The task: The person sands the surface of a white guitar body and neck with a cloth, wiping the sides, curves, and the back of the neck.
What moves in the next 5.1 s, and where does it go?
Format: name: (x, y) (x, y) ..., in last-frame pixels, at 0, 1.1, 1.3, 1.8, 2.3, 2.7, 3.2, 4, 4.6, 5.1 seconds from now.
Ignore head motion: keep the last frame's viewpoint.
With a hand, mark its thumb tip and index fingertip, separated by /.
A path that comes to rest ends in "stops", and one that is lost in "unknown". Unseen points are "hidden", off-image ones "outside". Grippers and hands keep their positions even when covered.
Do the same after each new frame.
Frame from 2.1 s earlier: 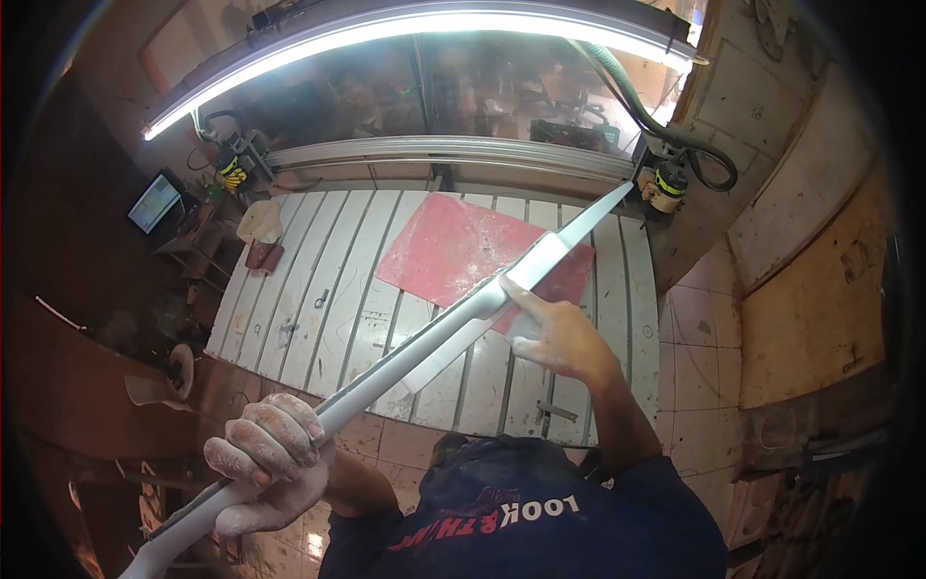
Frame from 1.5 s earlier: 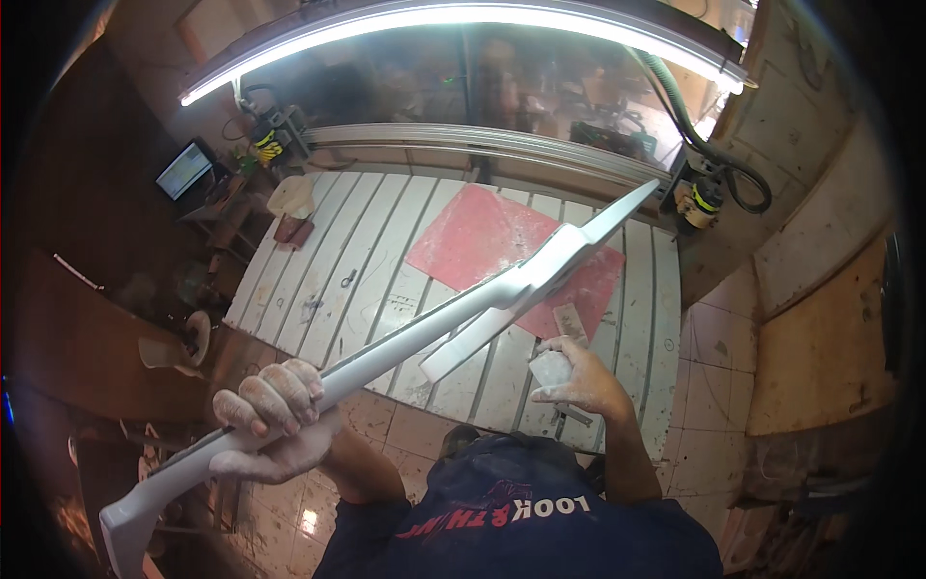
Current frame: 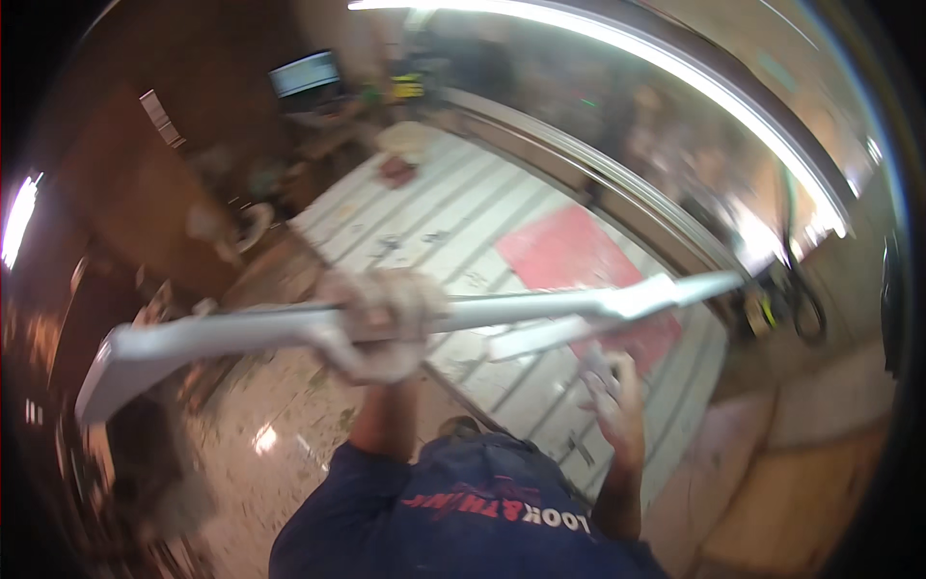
white guitar: (593, 304) (620, 312) (617, 312) (615, 311) (612, 312) (614, 312) (619, 313) stops
pale sanding cloth: (598, 371) (622, 316) (615, 316) (623, 310) (622, 312) (620, 315) (630, 312) (634, 314) (627, 314) (656, 304)
left hand: (295, 347)/(370, 322) (267, 371)/(346, 348) (265, 379)/(342, 352) (267, 386)/(341, 365) (262, 379)/(338, 354) stops
right hand: (594, 375)/(600, 362) (623, 342)/(619, 305) (624, 336)/(623, 298) (616, 334)/(614, 300) (626, 331)/(621, 302) (623, 335)/(619, 301) (631, 330)/(625, 298) (638, 332)/(633, 301) (627, 333)/(623, 302) (652, 330)/(652, 294)

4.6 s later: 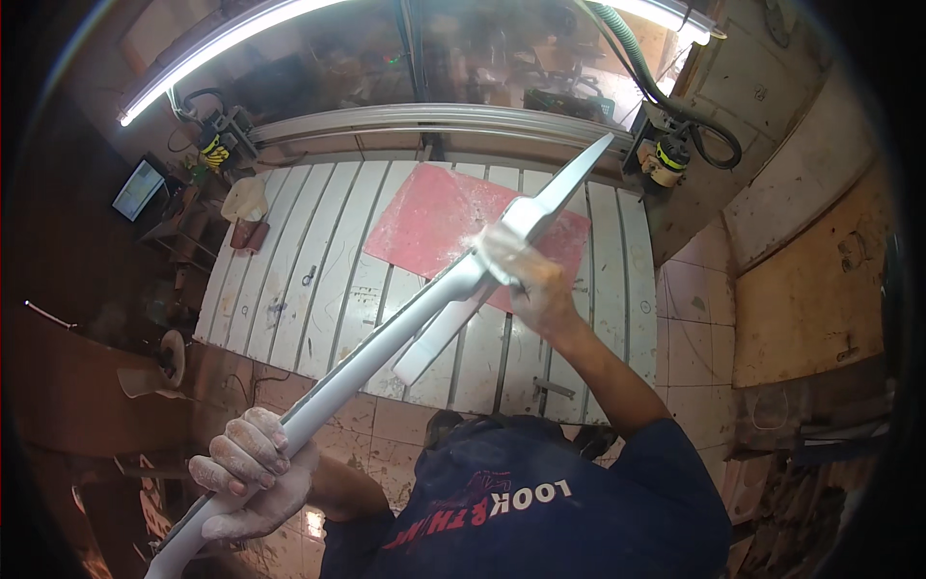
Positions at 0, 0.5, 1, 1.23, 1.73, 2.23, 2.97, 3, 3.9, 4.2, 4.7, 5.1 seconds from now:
pale sanding cloth: (493, 258) (518, 230) (496, 248) (491, 249) (485, 264) (485, 267) (502, 257) (500, 251) (531, 285) (502, 298) (490, 315) (527, 279)
left hand: (208, 538)/(236, 488) (208, 536)/(236, 486) (213, 546)/(239, 492) (208, 540)/(240, 491) (215, 546)/(240, 492) (215, 550)/(241, 497) (214, 548)/(241, 496) (214, 548)/(241, 495) (191, 518)/(222, 470) (191, 519)/(223, 471) (189, 514)/(220, 471) (184, 504)/(216, 462)
right hand: (507, 274)/(480, 251) (531, 256)/(505, 225) (517, 271)/(483, 252) (509, 271)/(480, 247) (521, 261)/(491, 239) (507, 276)/(480, 247) (512, 272)/(485, 243) (517, 268)/(490, 238) (557, 289)/(511, 226) (532, 308)/(483, 245) (523, 314)/(479, 254) (546, 309)/(510, 278)

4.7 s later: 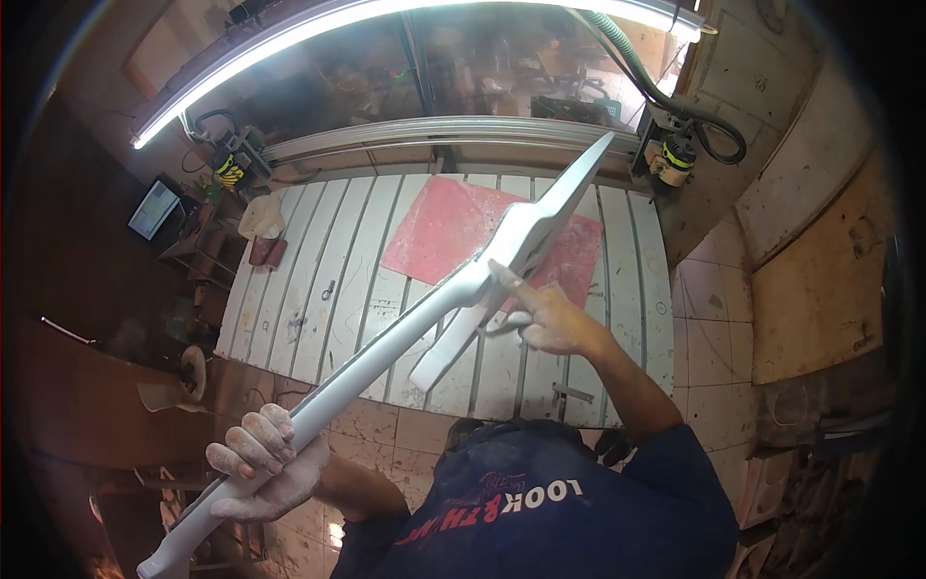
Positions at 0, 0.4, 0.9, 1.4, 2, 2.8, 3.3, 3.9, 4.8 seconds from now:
white guitar: (466, 284) (466, 284) (443, 291) (416, 299) (426, 303) (418, 310) (424, 304) (431, 279) (436, 307)
pale sanding cloth: (506, 323) (541, 286) (527, 239) (535, 204) (616, 152) (631, 157) (633, 158) (503, 222) (413, 293)
left hand: (212, 517)/(244, 475) (208, 507)/(241, 468) (198, 477)/(224, 448) (195, 461)/(215, 437) (191, 447)/(210, 428) (193, 448)/(209, 429) (191, 440)/(208, 421) (168, 419)/(196, 393) (201, 483)/(235, 445)
right hand: (538, 321)/(493, 264) (561, 315)/(525, 286) (542, 260)/(527, 217) (571, 199)/(541, 179) (609, 180)/(593, 158) (631, 177)/(615, 152) (632, 181)/(617, 152) (512, 256)/(486, 225) (444, 323)/(410, 292)

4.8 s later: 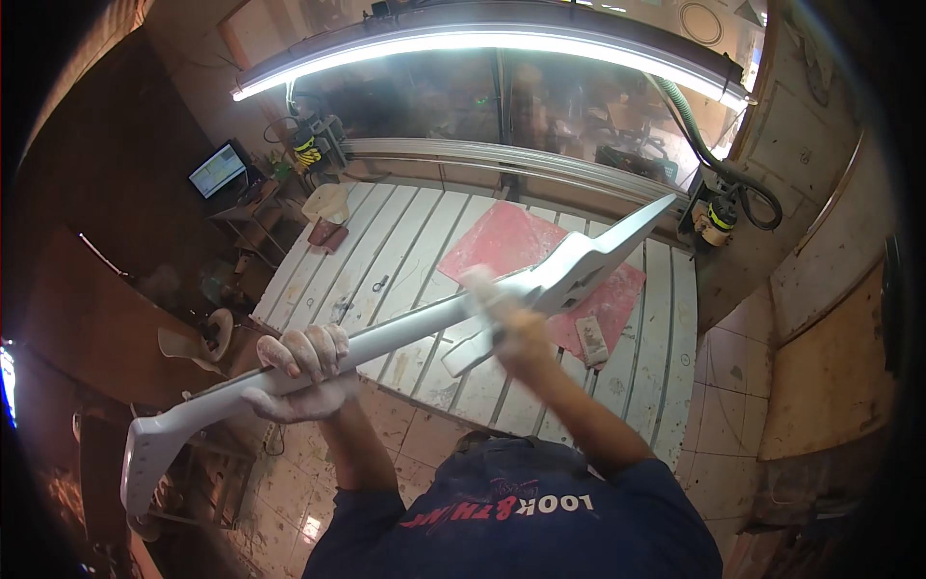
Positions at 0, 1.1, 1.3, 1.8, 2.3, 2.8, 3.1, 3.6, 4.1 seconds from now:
white guitar: (509, 291) (440, 282) (462, 271) (449, 270) (423, 269) (477, 311) (480, 305) (492, 381) (520, 351)
pale sanding cloth: (479, 288) (537, 262) (552, 257) (548, 237) (355, 170) (521, 159) (786, 192) (761, 389) (678, 374)
left hand: (236, 400)/(288, 372) (137, 230)/(187, 215) (360, 205)/(362, 198) (435, 269)/(431, 239) (453, 253)/(446, 218) (505, 280)/(477, 216) (428, 305)/(439, 307) (399, 331)/(416, 342) (389, 293)/(386, 311)
right hand: (500, 321)/(477, 285) (542, 270)/(542, 260) (552, 264)/(552, 258) (548, 252)/(546, 247) (369, 217)/(360, 162) (434, 187)/(491, 117) (649, 201)/(743, 114) (709, 476)/(780, 365) (684, 380)/(680, 364)

